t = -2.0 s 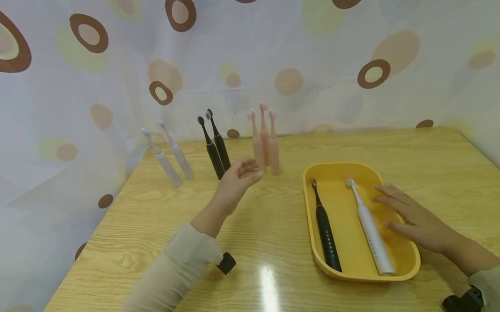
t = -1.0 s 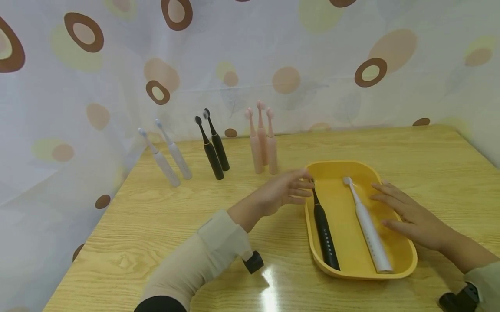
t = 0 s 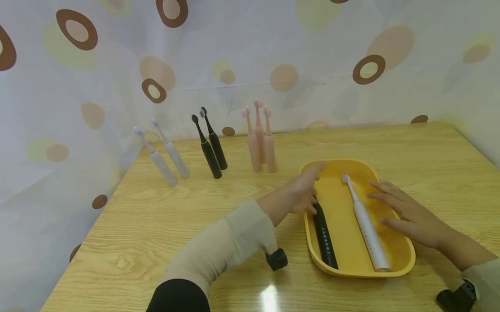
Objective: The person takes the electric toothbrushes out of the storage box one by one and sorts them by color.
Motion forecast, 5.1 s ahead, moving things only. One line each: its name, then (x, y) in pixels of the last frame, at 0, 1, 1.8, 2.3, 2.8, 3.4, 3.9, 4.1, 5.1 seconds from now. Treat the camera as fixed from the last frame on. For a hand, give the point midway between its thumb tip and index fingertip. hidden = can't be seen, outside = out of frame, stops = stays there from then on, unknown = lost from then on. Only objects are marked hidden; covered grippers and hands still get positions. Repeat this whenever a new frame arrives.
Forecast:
black electric toothbrush: (321, 223) (334, 222) (335, 221) (336, 221) (336, 219) (337, 204) (329, 188) (322, 182) (272, 168)
left hand: (326, 170) (341, 187) (351, 204) (350, 216) (346, 219) (349, 195) (333, 176) (326, 172) (280, 163)

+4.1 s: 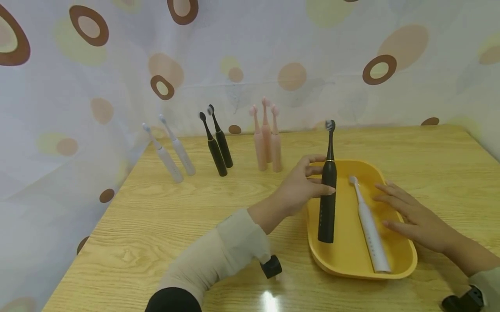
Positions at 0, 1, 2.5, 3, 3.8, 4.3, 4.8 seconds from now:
black electric toothbrush: (329, 183) (278, 167) (227, 157) (226, 154) stops
left hand: (333, 173) (287, 162) (236, 156) (234, 152) (234, 150) (234, 151) (231, 153)

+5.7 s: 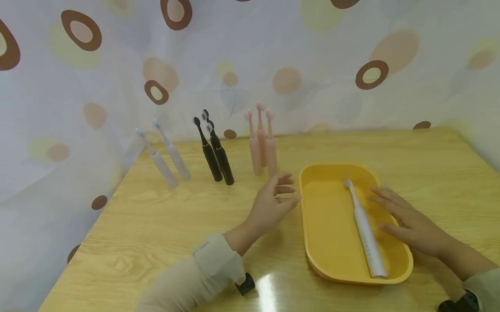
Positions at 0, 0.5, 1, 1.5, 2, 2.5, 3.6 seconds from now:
white electric toothbrush: (364, 228) (364, 228) (364, 228) (363, 228) (360, 230) (352, 229) (345, 195)
left hand: (300, 184) (344, 200) (357, 199) (363, 215) (366, 221) (357, 218) (353, 184)

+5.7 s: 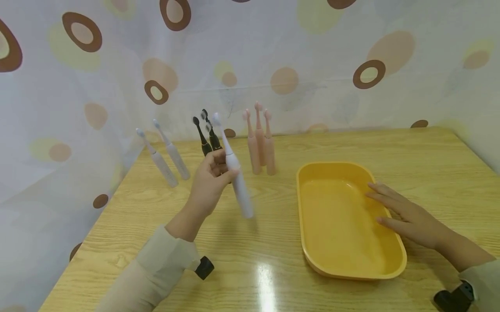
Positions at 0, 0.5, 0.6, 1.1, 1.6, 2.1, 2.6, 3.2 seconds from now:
white electric toothbrush: (235, 171) (205, 174) (199, 174) (171, 173) (162, 171) stops
left hand: (240, 161) (211, 166) (205, 167) (178, 168) (169, 166) stops

